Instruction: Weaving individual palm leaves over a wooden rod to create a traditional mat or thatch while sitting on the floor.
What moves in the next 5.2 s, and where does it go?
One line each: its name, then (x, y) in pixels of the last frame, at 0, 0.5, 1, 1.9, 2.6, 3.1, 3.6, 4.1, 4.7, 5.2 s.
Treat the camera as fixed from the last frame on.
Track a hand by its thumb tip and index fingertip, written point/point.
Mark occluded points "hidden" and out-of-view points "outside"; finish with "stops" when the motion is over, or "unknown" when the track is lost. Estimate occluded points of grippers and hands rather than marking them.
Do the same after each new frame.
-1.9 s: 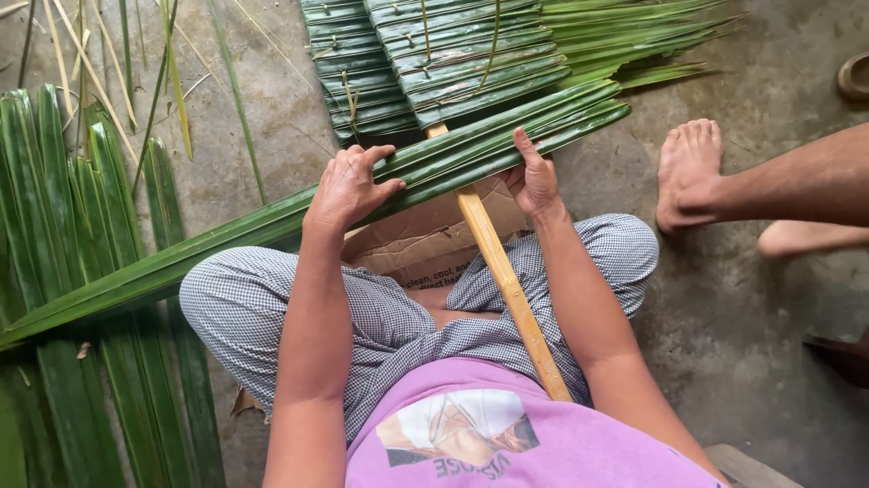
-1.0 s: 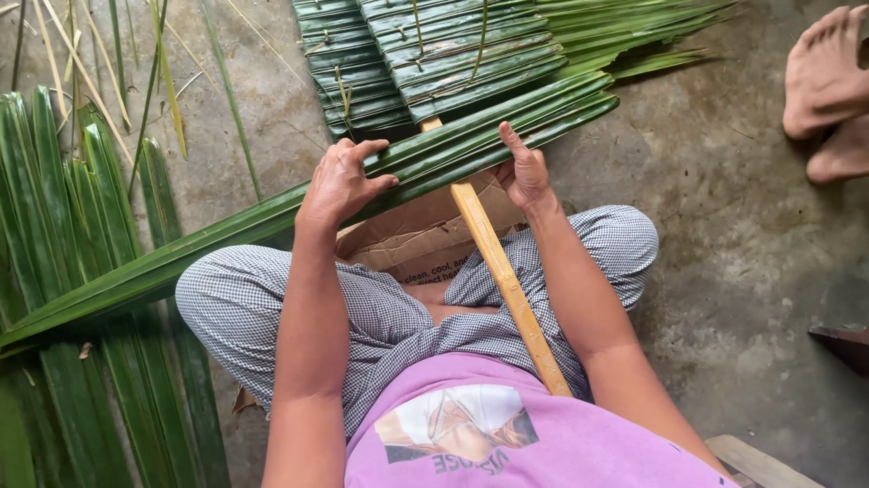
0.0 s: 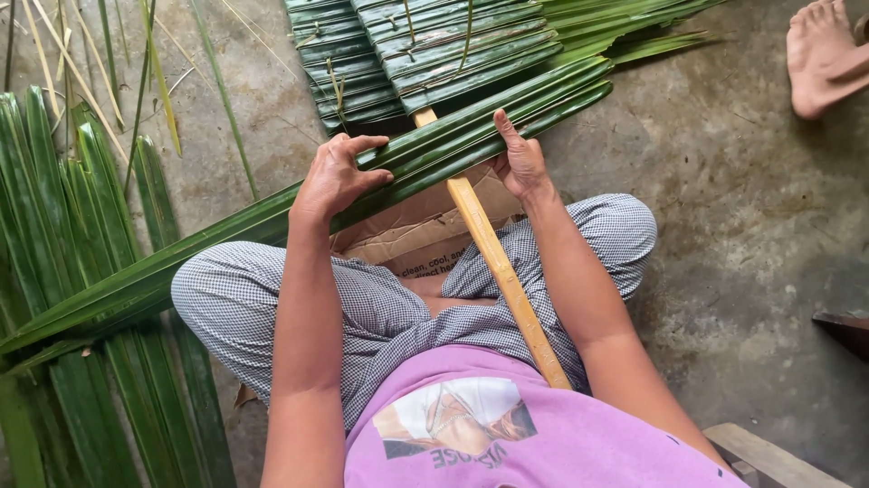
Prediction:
long green palm leaf: (410, 159) (409, 158) (417, 153) (427, 144) (427, 144) (428, 141) (421, 142) (441, 143) stops
left hand: (390, 180)/(386, 142) (389, 178)/(388, 141) (424, 190)/(409, 134) (426, 182)/(413, 131) (426, 186)/(415, 130) (425, 186)/(413, 131) (418, 188)/(405, 133) (445, 175)/(438, 133) stops
right hand: (499, 113)/(489, 128) (503, 109)/(491, 122) (514, 107)/(510, 115) (509, 113)/(501, 111) (511, 108)/(509, 119) (483, 111)/(477, 129) (467, 117)/(469, 128) (457, 122)/(466, 134) (456, 127)/(463, 137) (455, 127)/(464, 141)

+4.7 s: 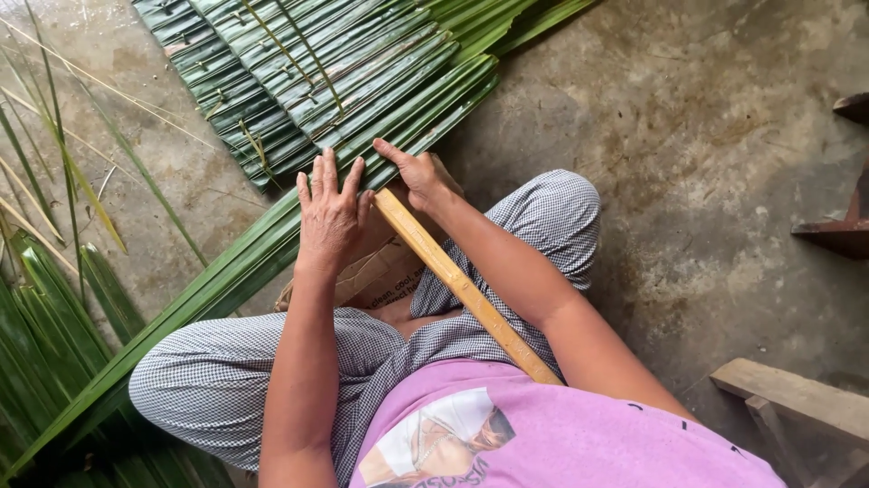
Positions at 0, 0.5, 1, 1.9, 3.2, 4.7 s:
long green palm leaf: (367, 165) (365, 162) (361, 161) (354, 171) (347, 178) (347, 176)
left hand: (371, 191)/(358, 160) (373, 193)/(359, 160) (375, 190)/(350, 148) (338, 178)/(326, 163) (330, 192)/(314, 185) (321, 191)/(306, 192)

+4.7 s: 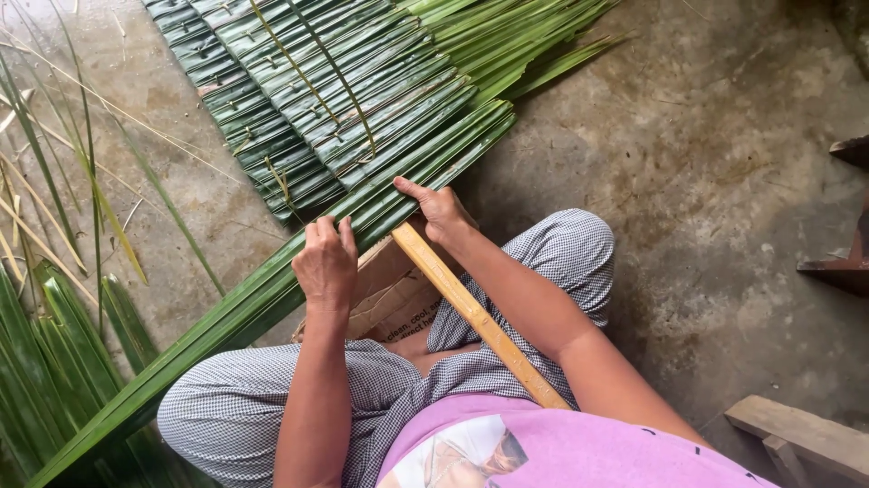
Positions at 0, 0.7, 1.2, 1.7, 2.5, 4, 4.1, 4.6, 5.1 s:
long green palm leaf: (369, 206) (370, 205) (372, 204) (376, 201) (381, 200) (405, 192) (408, 190) (430, 175) (433, 168)
left hand: (346, 221)/(331, 221) (347, 222)/(332, 223) (350, 223)/(333, 223) (365, 216)/(347, 230) (384, 201)/(351, 229) (379, 189)/(375, 194) (380, 188)/(374, 193) (378, 197)/(372, 198) (378, 199)/(371, 198)
right hand: (398, 183)/(412, 184) (399, 182)/(411, 183) (397, 180)/(410, 183) (390, 179)/(406, 187) (388, 179)/(406, 187) (411, 190)/(390, 238) (407, 200)/(384, 210) (457, 143)/(464, 153) (472, 131)/(488, 128)

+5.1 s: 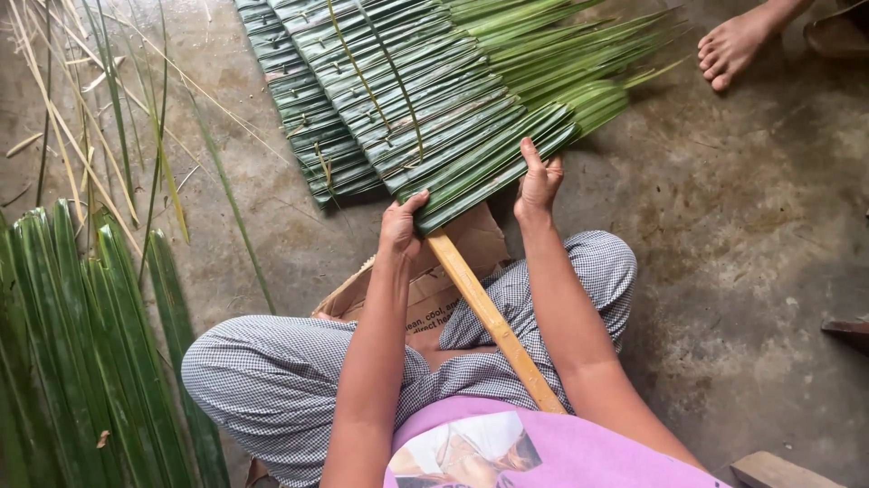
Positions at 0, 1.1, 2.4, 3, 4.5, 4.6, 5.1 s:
long green palm leaf: (482, 172) (500, 162) (498, 163) (498, 164) (504, 164) stops
left hand: (425, 193)/(418, 192) (420, 189)/(414, 191) (385, 211)/(404, 217) (403, 215)/(412, 219) (392, 213)/(403, 208) stops
right hand: (526, 143)/(542, 142) (460, 164)/(471, 167) (457, 166)/(467, 168) (460, 167)/(468, 172) (470, 168)/(479, 173) stops

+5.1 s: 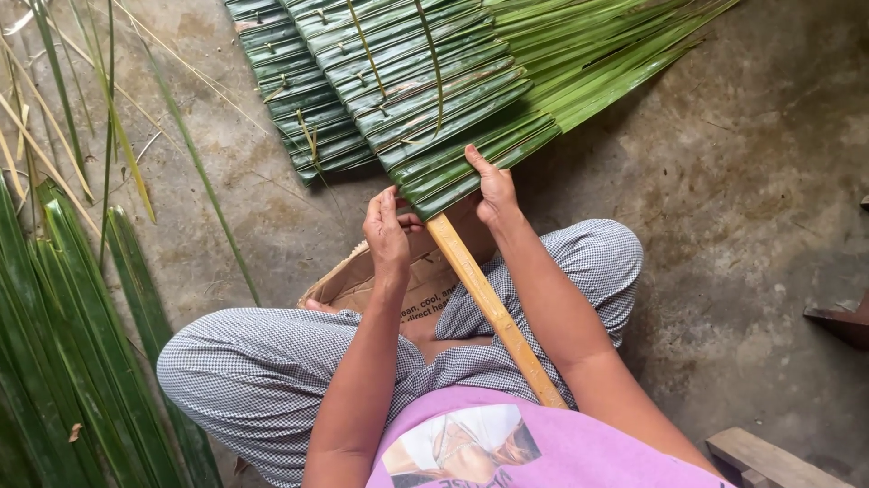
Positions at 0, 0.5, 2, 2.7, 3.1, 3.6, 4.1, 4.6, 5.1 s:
wooden rod with woven leaf panel: (439, 226) (439, 226) (439, 226) (439, 226) (439, 226) (439, 226) (439, 222) (435, 220) (420, 218)
left hand: (383, 193)/(397, 188) (387, 193)/(400, 189) (389, 192)/(399, 187) (388, 192)/(398, 186) (387, 192)/(398, 185) (387, 190)/(398, 184) (407, 188)/(409, 184) (400, 178)/(410, 177) (385, 172)/(399, 173)

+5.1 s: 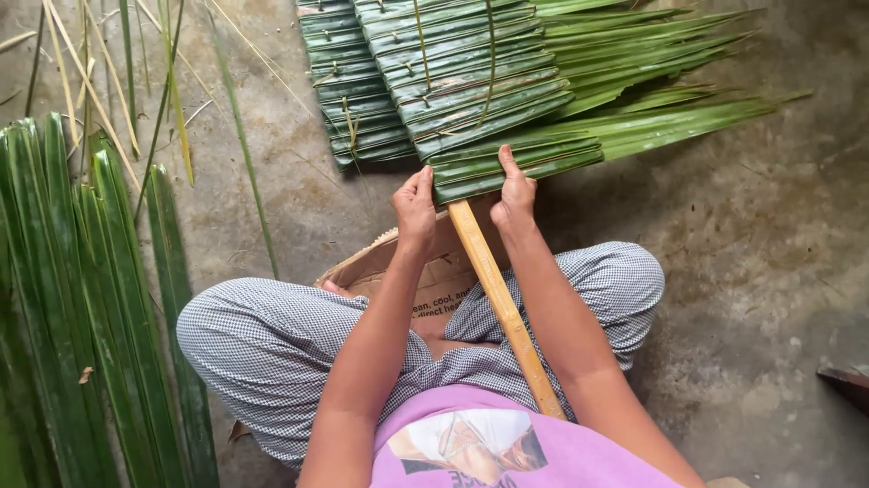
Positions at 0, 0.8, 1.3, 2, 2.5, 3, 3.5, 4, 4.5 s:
wooden rod with woven leaf panel: (459, 211) (459, 206) (460, 205) (459, 206) (458, 205) (458, 208) (463, 210) (472, 226) (466, 226)
thin green leaf strip: (178, 111) (178, 111) (178, 111) (178, 111) (178, 111) (178, 111) (178, 111) (184, 75) (183, 51)
left hand: (424, 168)/(437, 171) (422, 158)/(435, 164) (423, 158)/(436, 164) (424, 158)/(435, 164) (420, 162)/(431, 167) (425, 149)/(435, 162) (214, 117)/(211, 108) (185, 117)/(175, 122) (191, 96)/(186, 95)

